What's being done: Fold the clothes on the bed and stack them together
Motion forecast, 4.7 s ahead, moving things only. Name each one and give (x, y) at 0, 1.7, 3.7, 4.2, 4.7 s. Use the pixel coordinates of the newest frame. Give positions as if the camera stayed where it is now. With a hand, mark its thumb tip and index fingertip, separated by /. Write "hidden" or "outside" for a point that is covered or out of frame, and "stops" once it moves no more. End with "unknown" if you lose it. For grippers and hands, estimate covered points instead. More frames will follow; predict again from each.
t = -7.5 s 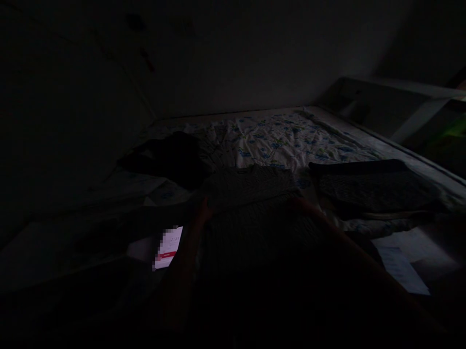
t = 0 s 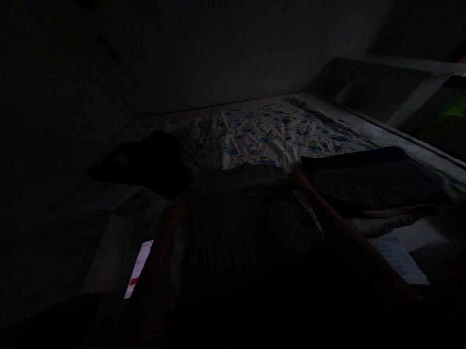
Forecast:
left hand: (190, 205)/(187, 203) (185, 197)/(181, 192) (199, 262)/(189, 264) (186, 289)/(182, 291) (195, 242)/(191, 235)

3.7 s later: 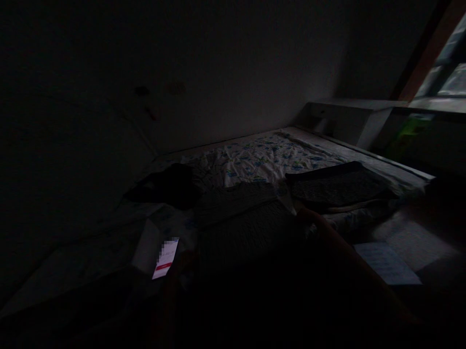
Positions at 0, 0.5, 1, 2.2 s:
left hand: (206, 254)/(199, 256) (196, 276)/(193, 277) (204, 242)/(200, 237) (203, 235)/(206, 233)

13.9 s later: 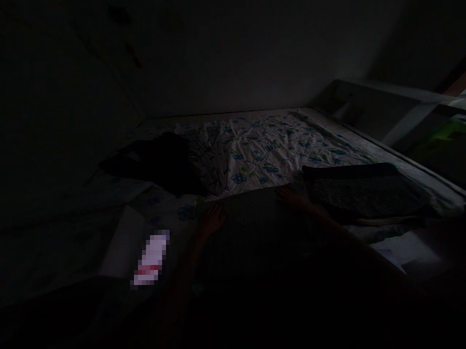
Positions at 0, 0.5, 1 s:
left hand: (223, 217)/(221, 208) (209, 207)/(206, 196) (205, 208)/(198, 205)
right hand: (276, 199)/(274, 191) (288, 188)/(290, 184) (294, 189)/(294, 186)

